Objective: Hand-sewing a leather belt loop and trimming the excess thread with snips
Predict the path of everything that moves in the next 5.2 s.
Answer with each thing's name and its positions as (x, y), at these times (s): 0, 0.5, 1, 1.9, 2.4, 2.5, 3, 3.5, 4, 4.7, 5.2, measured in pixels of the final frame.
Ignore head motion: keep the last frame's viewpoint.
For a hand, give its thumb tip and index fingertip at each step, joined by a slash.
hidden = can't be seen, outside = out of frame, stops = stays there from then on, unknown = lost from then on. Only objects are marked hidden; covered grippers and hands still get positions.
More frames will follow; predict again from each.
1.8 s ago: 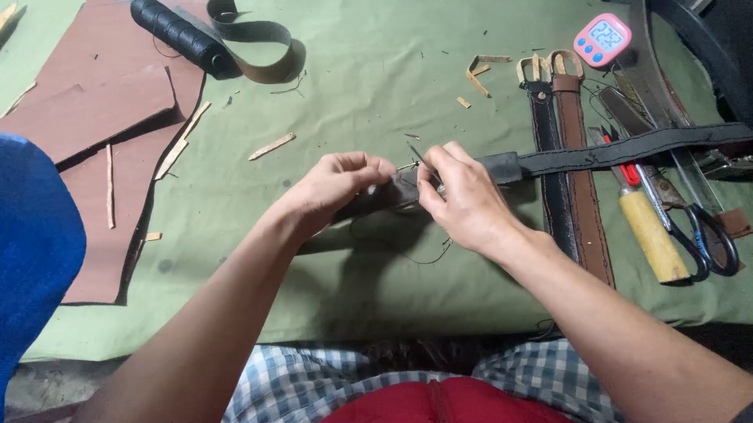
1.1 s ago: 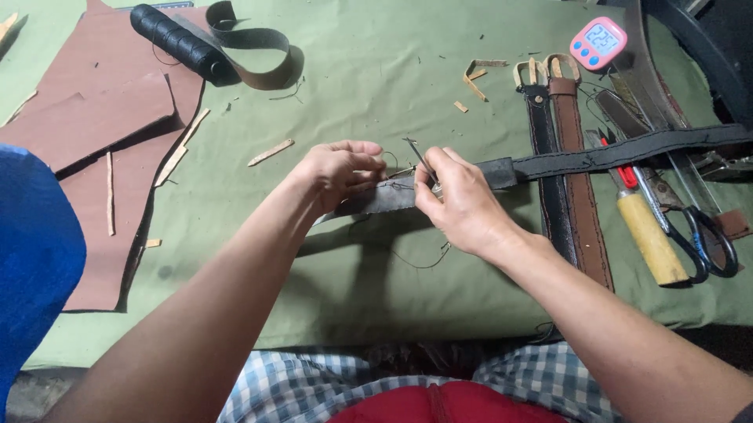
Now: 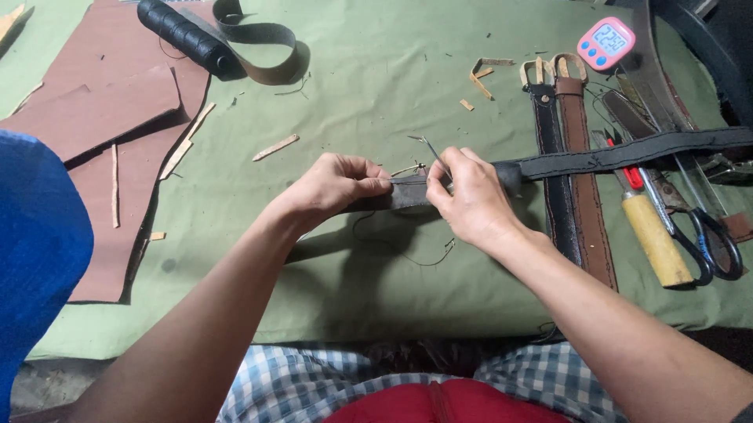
black leather belt: (407, 192) (408, 191) (409, 188) (401, 194) (399, 204) (398, 202) (398, 207) (408, 203) (407, 191) (399, 187) (404, 180)
wooden-handled awl: (452, 186) (453, 184) (457, 185) (456, 194) (456, 196) (454, 195) (450, 200) (450, 198) (462, 211) (447, 196) (440, 220)
left hand: (393, 186)/(390, 187) (397, 186)/(395, 187) (388, 184)/(393, 183) (369, 185)/(365, 181) (361, 196)/(359, 192) (357, 195)/(355, 190) (365, 202)/(367, 179) (399, 197)/(401, 199) (377, 185)/(383, 185) (380, 178)/(388, 177) (392, 177)/(388, 171)
right hand: (434, 183)/(438, 183) (434, 183)/(439, 187) (440, 181)/(436, 170) (413, 181)/(412, 179) (420, 193)/(416, 192) (421, 199)/(419, 196) (413, 199)/(411, 202) (419, 193)/(415, 196) (435, 162)/(428, 145) (418, 190)/(416, 184) (407, 201)/(403, 208)

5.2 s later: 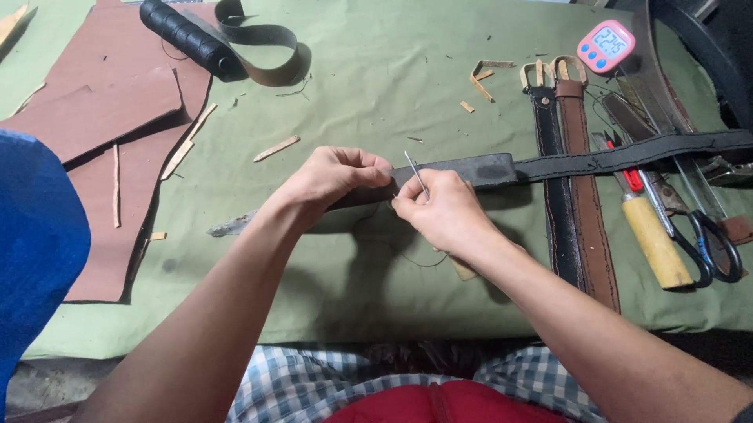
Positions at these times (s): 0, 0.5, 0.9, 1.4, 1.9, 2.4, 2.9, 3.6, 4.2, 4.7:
wooden-handled awl: (438, 221) (434, 235) (437, 234) (439, 235) (445, 232) (443, 234) (442, 234) (443, 234) (439, 232) (431, 239)
left hand: (390, 178)/(387, 172) (384, 183)/(385, 168) (390, 182)/(390, 165) (395, 184)/(398, 170) (397, 186)/(401, 171) (391, 188)/(397, 177) (390, 187)/(394, 178) (392, 189)/(397, 180) (400, 189)/(405, 179) (396, 198)/(402, 189)
right hand: (405, 202)/(401, 209) (414, 190)/(416, 154) (414, 194)/(416, 160) (418, 194)/(414, 166) (421, 193)/(415, 171) (417, 199)/(409, 173) (417, 200)/(412, 175) (419, 198)/(415, 181) (422, 192)/(416, 181) (413, 201)/(407, 193)

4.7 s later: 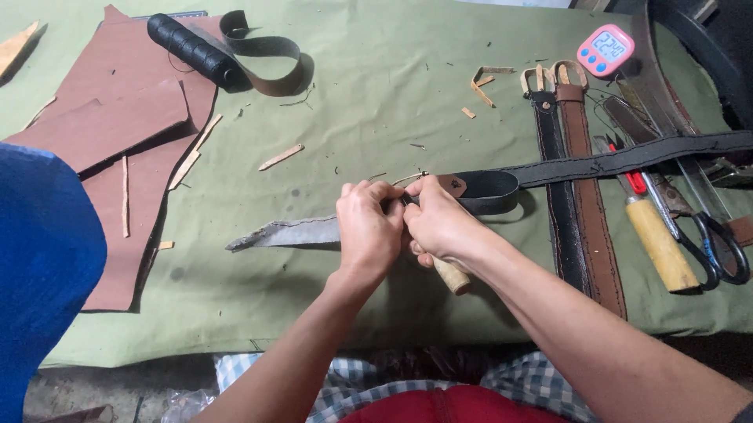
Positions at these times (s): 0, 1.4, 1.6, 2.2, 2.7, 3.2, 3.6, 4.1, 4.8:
black leather belt: (406, 200) (408, 191) (408, 191) (409, 186) stops
wooden-handled awl: (432, 247) (423, 227) (421, 229) (421, 223) (426, 216) (428, 214) (423, 214) (421, 234) (424, 229)
left hand: (396, 206)/(402, 197) (378, 175)/(395, 173) (382, 167)/(395, 148) (384, 161)/(400, 145) (380, 163)/(379, 162) (394, 181)/(394, 171) (394, 175)/(394, 169) (384, 178)/(386, 174) (388, 182)/(389, 174)
right hand: (413, 210)/(407, 201) (410, 206)/(409, 166) (410, 203)/(408, 166) (408, 203)/(408, 167) (414, 208)/(418, 162) (408, 202)/(413, 186) (410, 192)/(410, 177) (407, 200)/(402, 178) (409, 206)/(405, 166)

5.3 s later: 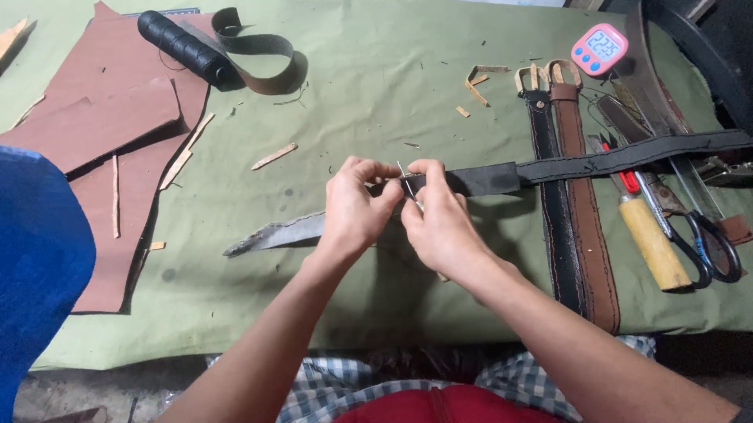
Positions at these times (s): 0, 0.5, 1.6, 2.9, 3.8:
wooden-handled awl: (422, 220) (420, 221) (427, 210) (421, 231) (424, 236)
left hand: (393, 185)/(397, 175) (372, 167)/(379, 159) (390, 181)/(381, 178) (385, 175)/(385, 171) (385, 180)/(388, 179)

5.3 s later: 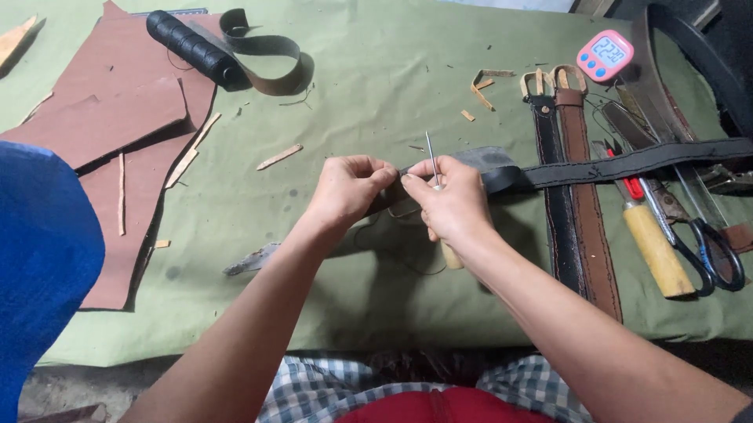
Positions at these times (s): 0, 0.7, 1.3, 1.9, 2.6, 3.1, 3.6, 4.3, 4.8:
wooden-handled awl: (442, 204) (447, 210) (450, 208) (452, 208) (457, 205) (457, 203) (456, 203) (459, 200) (463, 196)
left hand: (393, 177)/(395, 176) (402, 183)/(402, 172) (406, 185)/(404, 174) (405, 186)/(403, 176) (398, 187)/(398, 176) (396, 183)/(397, 170) (400, 189)/(406, 172) (408, 186)/(401, 168) (406, 175)/(409, 165)
right hand: (407, 180)/(413, 176) (414, 183)/(419, 186) (414, 184)/(420, 184) (420, 184)/(426, 185) (422, 169)/(424, 178) (419, 171)/(422, 175) (422, 171)/(424, 174) (426, 168)/(426, 168) (427, 165)/(430, 166)

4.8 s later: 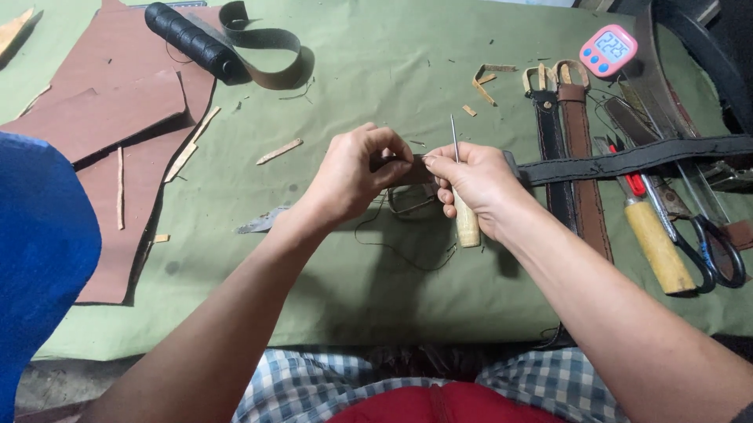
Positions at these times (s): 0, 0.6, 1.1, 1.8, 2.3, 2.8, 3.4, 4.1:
black leather belt: (414, 172) (413, 177) (414, 176) (414, 180) (414, 180) (408, 186) (402, 179) (396, 186)
wooden-handled awl: (462, 192) (459, 191) (457, 192) (456, 194) (462, 194) (460, 199) (449, 178) (442, 181)
left hand: (405, 169)/(409, 159) (414, 166)/(406, 169) (416, 171)/(407, 168) (410, 174)/(408, 154) (414, 178)/(409, 167) (415, 182)/(410, 172) (411, 174)/(408, 157) (375, 171)/(384, 172)
right hand: (426, 160)/(430, 160) (421, 158)/(423, 159) (419, 163)/(421, 163) (420, 157)/(417, 162) (422, 159)/(420, 167) (412, 173)/(414, 171) (421, 161)/(422, 159) (418, 163)/(414, 165)

